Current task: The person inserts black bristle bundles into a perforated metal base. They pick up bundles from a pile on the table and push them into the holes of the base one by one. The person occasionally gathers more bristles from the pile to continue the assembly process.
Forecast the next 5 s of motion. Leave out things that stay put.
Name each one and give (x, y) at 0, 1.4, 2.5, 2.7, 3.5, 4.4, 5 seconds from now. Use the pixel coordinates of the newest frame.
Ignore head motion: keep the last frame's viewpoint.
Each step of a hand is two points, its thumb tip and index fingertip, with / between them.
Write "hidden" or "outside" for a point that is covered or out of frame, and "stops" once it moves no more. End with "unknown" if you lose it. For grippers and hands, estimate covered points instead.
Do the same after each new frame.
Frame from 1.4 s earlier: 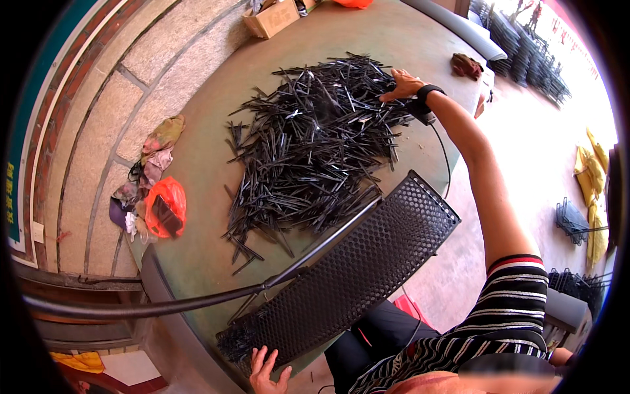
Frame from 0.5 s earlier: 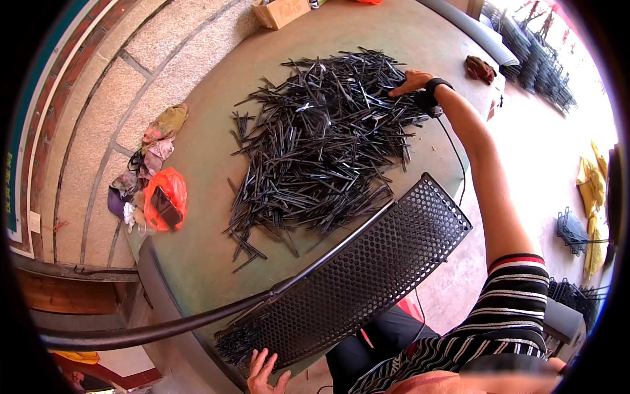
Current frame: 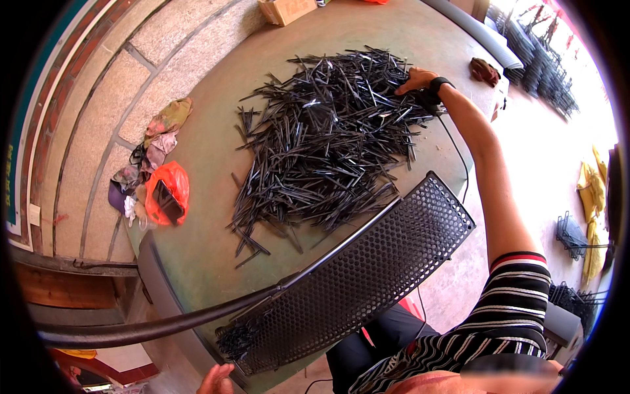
bunch of black bristles: hidden (399, 89) (380, 50) (350, 66) (240, 153) (224, 160) (236, 156)
left hand: (221, 378)/(214, 363) (171, 383)/(165, 363) (199, 229)/(201, 201) (243, 192)/(251, 174) (248, 139)/(262, 139) (229, 138)/(233, 136) (244, 138)/(256, 142)
right hand: (396, 94)/(413, 84) (396, 100)/(405, 91) (397, 62)/(391, 46) (353, 87)/(357, 72) (260, 186)/(243, 161) (274, 172)/(291, 180) (258, 156)/(277, 158)

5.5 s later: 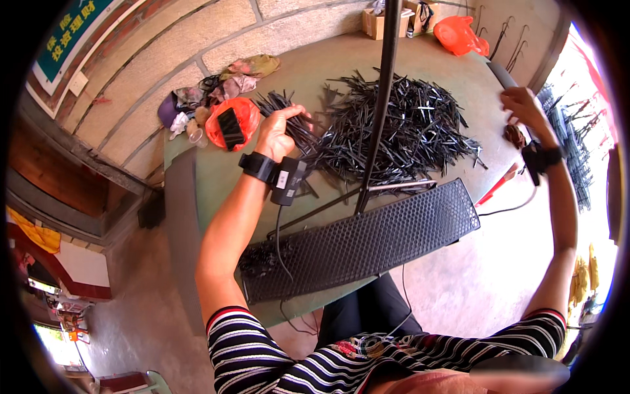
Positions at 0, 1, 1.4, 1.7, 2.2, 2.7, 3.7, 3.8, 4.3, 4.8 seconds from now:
bunch of black bristles: (290, 123) (232, 326) (228, 312) (233, 306) (237, 309) (231, 317) (279, 328) (280, 328) (296, 333) (301, 329)
left hand: (296, 106)/(295, 108) (244, 319)/(233, 312) (228, 312)/(227, 300) (246, 304)/(232, 294) (244, 303)/(225, 295) (238, 310)/(223, 298) (295, 334)/(293, 316) (296, 335)/(294, 317) (309, 344)/(310, 324) (319, 338)/(317, 325)
right hand: (499, 97)/(499, 98) (251, 356)/(235, 314) (225, 340)/(215, 288) (222, 326)/(216, 299) (227, 322)/(224, 306) (273, 314)/(266, 307) (280, 297)/(276, 290) (276, 297)/(273, 290) (270, 298)/(272, 298) (276, 303)/(277, 301)

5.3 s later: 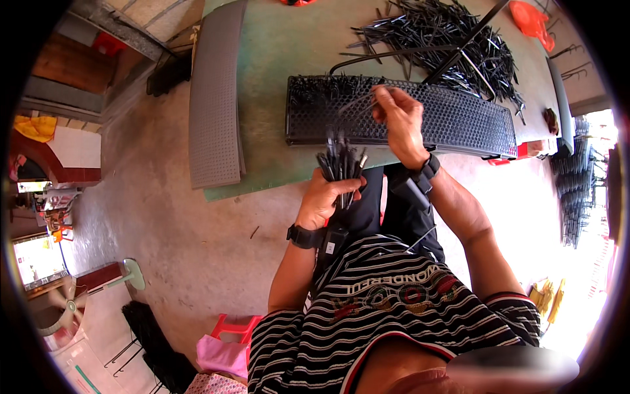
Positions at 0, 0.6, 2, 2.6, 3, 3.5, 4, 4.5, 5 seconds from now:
bunch of black bristles: (342, 172) (317, 155) (311, 155) (307, 155) (308, 154) (309, 154) (307, 154) (326, 151) (326, 147)
single black bristle: hidden hidden (334, 150) (340, 83) hidden hidden hidden hidden hidden
single black bristle: hidden hidden hidden hidden hidden hidden hidden (344, 140) (377, 77)
left hand: (358, 181)/(357, 167) (333, 151)/(328, 143) (331, 152)/(326, 145) (326, 152)/(320, 148) (329, 151)/(321, 144) (328, 152)/(322, 144) (323, 149)/(318, 140) (341, 146)/(340, 138) (348, 147)/(341, 138)
right hand: (381, 88)/(371, 93) (352, 170)/(353, 149) (328, 133)/(335, 137) (343, 86)/(345, 77) (331, 127)/(337, 120) (345, 86)/(350, 76) (346, 170)/(328, 156) (360, 163)/(354, 149) (384, 69)/(388, 61)

